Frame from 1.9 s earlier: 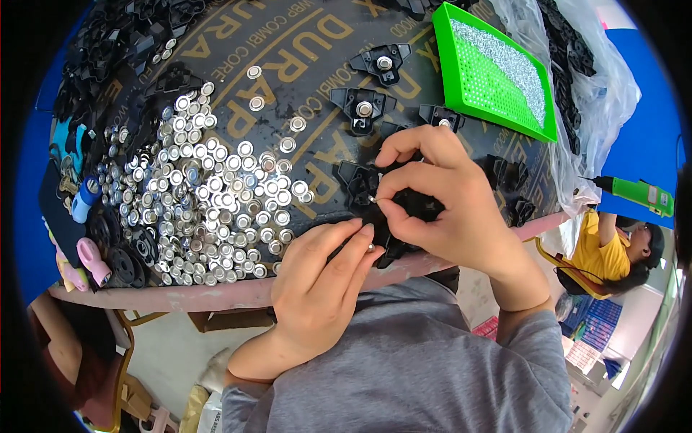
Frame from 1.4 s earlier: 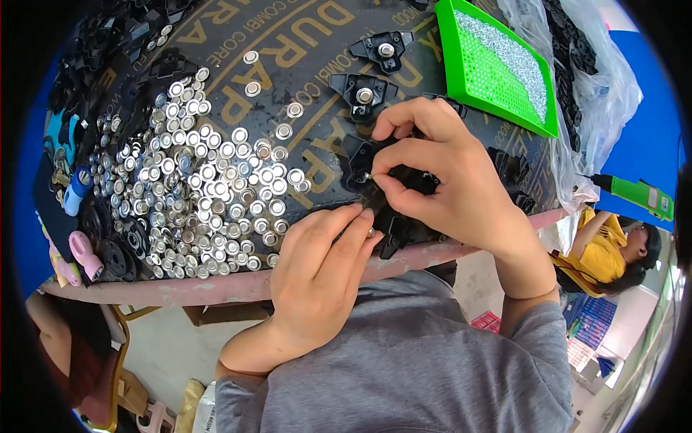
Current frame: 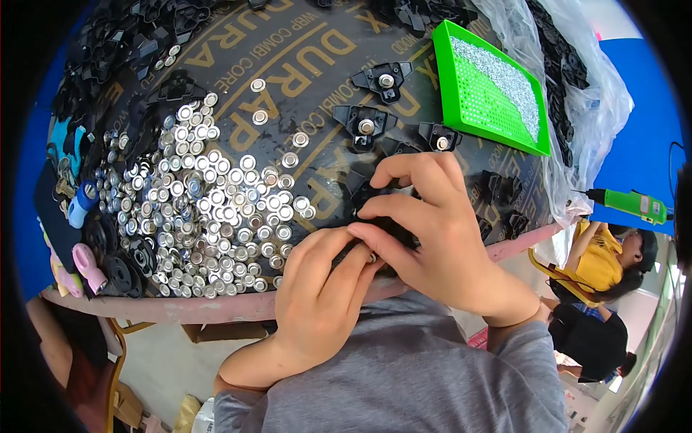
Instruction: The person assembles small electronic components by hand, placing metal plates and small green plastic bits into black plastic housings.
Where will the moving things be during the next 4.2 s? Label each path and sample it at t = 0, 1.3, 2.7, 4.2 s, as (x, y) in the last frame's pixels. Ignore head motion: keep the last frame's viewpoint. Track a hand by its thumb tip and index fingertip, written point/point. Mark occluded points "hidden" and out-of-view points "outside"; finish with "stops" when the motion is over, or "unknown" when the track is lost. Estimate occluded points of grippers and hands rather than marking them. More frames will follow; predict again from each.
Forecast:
round silver metal disc: (372, 258) hidden (437, 208) (437, 208)
left hand: (367, 263)/(365, 239) (387, 314)/(392, 296) (385, 268)/(370, 231) (346, 241)/(350, 194)
right hand: (367, 230)/(375, 212) (390, 325)/(399, 305) (456, 227)/(459, 214) (393, 215)/(385, 204)

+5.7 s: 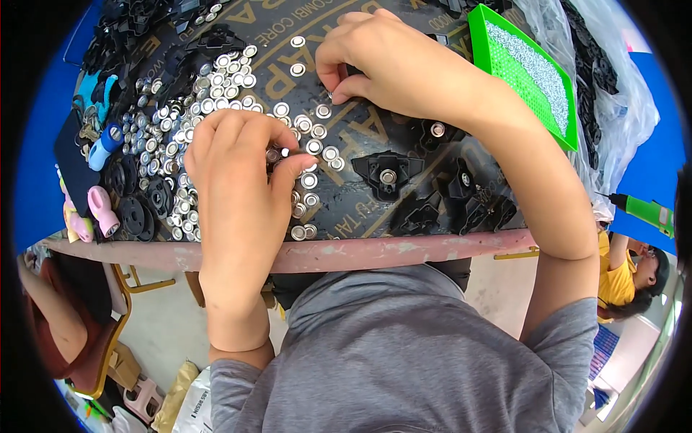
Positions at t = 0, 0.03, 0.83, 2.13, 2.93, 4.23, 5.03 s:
round silver metal disc: hidden hidden (392, 244) (417, 215) (430, 219) stops
round silver metal disc: hidden hidden hidden hidden hidden (487, 223) (465, 218)
left hand: (294, 158)/(282, 142) (293, 158)/(282, 142) (379, 253)/(371, 209) (409, 267)/(420, 250) (414, 259)/(424, 244) (448, 298)/(455, 259) (449, 295)/(444, 226)
right hand: (341, 98)/(342, 86) (342, 99)/(342, 85) (396, 258)/(404, 228) (430, 222)/(436, 214) (448, 224)/(449, 216) (487, 235)/(494, 229) (470, 221)/(475, 213)

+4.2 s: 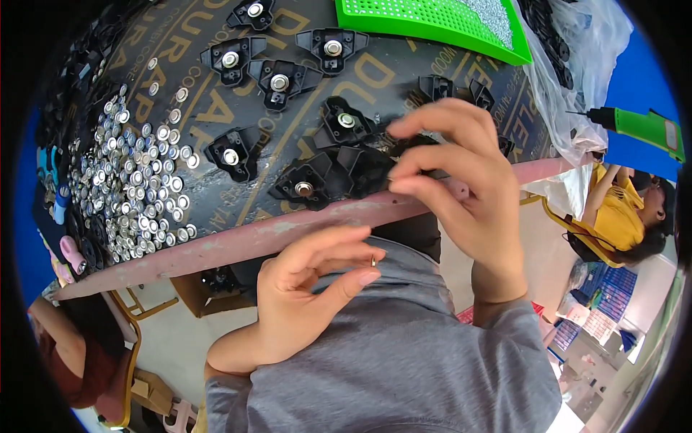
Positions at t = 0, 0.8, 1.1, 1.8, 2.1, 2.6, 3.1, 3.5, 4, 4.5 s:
round silver metal disc: (390, 176) (367, 175) (373, 174) stops
round silver metal disc: (373, 261) (381, 258) (392, 282) (451, 189) (469, 156) (460, 188) (461, 189) (440, 160) hidden hidden
black plastic housing: hidden hidden (426, 159) (426, 159) (433, 161) (445, 156) (445, 156) (435, 161) (436, 164) (439, 155)
left hand: (368, 280)/(365, 230) (379, 275)/(348, 191) (381, 289)/(359, 225) (436, 227)/(447, 198) (407, 194)/(417, 137) (419, 204)/(438, 158) (418, 224)/(435, 168) (422, 190)/(425, 138) (421, 187)/(426, 137) (432, 190)/(427, 137)
right hand: (402, 192)/(405, 182) (381, 178)/(380, 167) (399, 274)/(401, 252) (438, 211)/(451, 193) (465, 170)/(478, 156) (455, 200)/(467, 186) (454, 210)/(465, 189) (447, 174)/(451, 158) (448, 179)/(444, 155) (455, 185)/(449, 156)

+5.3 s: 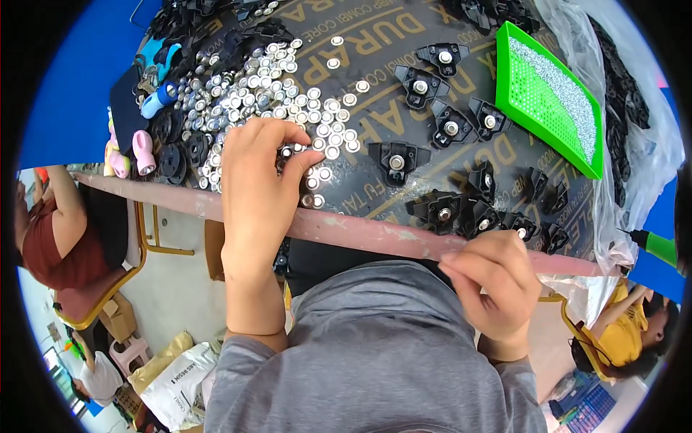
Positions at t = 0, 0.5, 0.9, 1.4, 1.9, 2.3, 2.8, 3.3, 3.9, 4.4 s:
round silver metal disc: hidden hidden (433, 252) (522, 242) (566, 235) (549, 242) (546, 239) (545, 235) (549, 236) (553, 236)
round silver metal disc: hidden hidden hidden hidden (513, 267) hidden hidden hidden (557, 258) (534, 187)
left hand: (309, 153)/(297, 140) (324, 196)/(305, 186) (439, 256)/(418, 238) (486, 279)/(487, 261) (509, 273)/(528, 254) (511, 302)/(536, 287) (521, 287)/(538, 274) (518, 289)/(546, 280) (548, 264)/(562, 242) (517, 168)/(527, 156)
right hand: (444, 266)/(452, 253) (398, 262)/(413, 232) (441, 257)/(464, 245) (490, 277)/(505, 264) (565, 251)/(576, 243) (555, 249)/(559, 246) (552, 247)/(558, 243) (549, 245)/(559, 240) (551, 263)/(561, 253) (539, 188)/(543, 181)

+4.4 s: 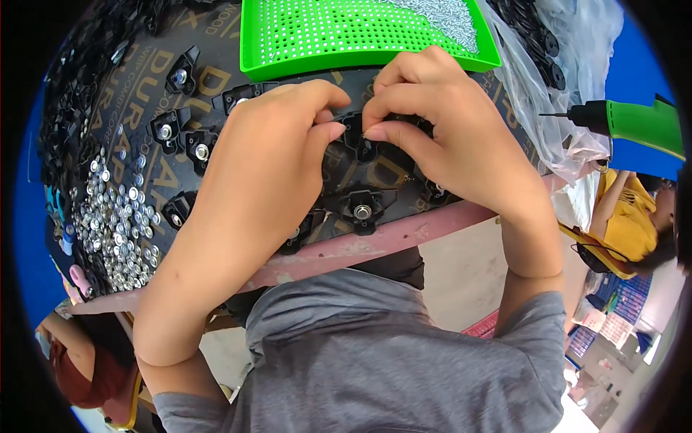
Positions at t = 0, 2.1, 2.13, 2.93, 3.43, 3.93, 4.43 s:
round silver metal disc: hidden (195, 313) (196, 313) (498, 114) (430, 129) (433, 126) (419, 125)
left hand: (326, 126)/(338, 100) (198, 305)/(187, 282) (202, 309)/(189, 284) (122, 240)/(115, 231) (392, 136)/(425, 96) (397, 136)/(416, 101) (381, 137)/(397, 98)
right hand: (384, 129)/(381, 119) (221, 300)/(191, 293) (223, 298)/(194, 294) (490, 122)/(499, 111) (426, 129)/(429, 122) (427, 129)/(435, 122) (408, 125)/(408, 111)

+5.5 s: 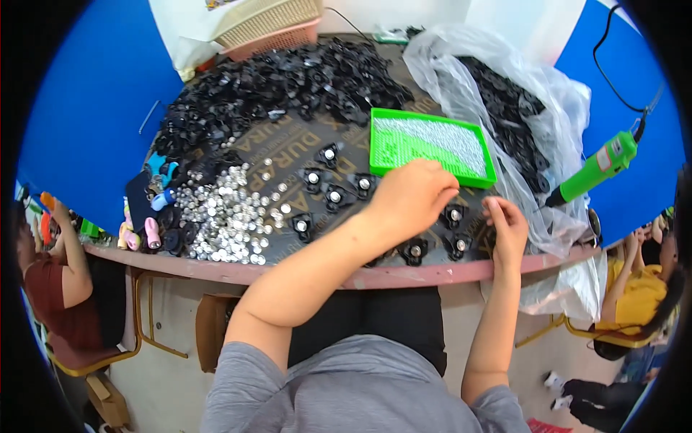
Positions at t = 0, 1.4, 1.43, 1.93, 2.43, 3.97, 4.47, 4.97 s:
left hand: (453, 194)/(450, 189) (231, 150)/(230, 141) (234, 150)/(232, 140) (227, 144)/(227, 141) (225, 150)/(221, 146) unknown
right hand: (490, 201)/(487, 199) (503, 204)/(499, 201) (503, 203)/(500, 201) (500, 203)/(498, 200) (499, 206)/(497, 203) (574, 204)/(576, 203) (535, 193)/(540, 179) (569, 237)/(578, 228)

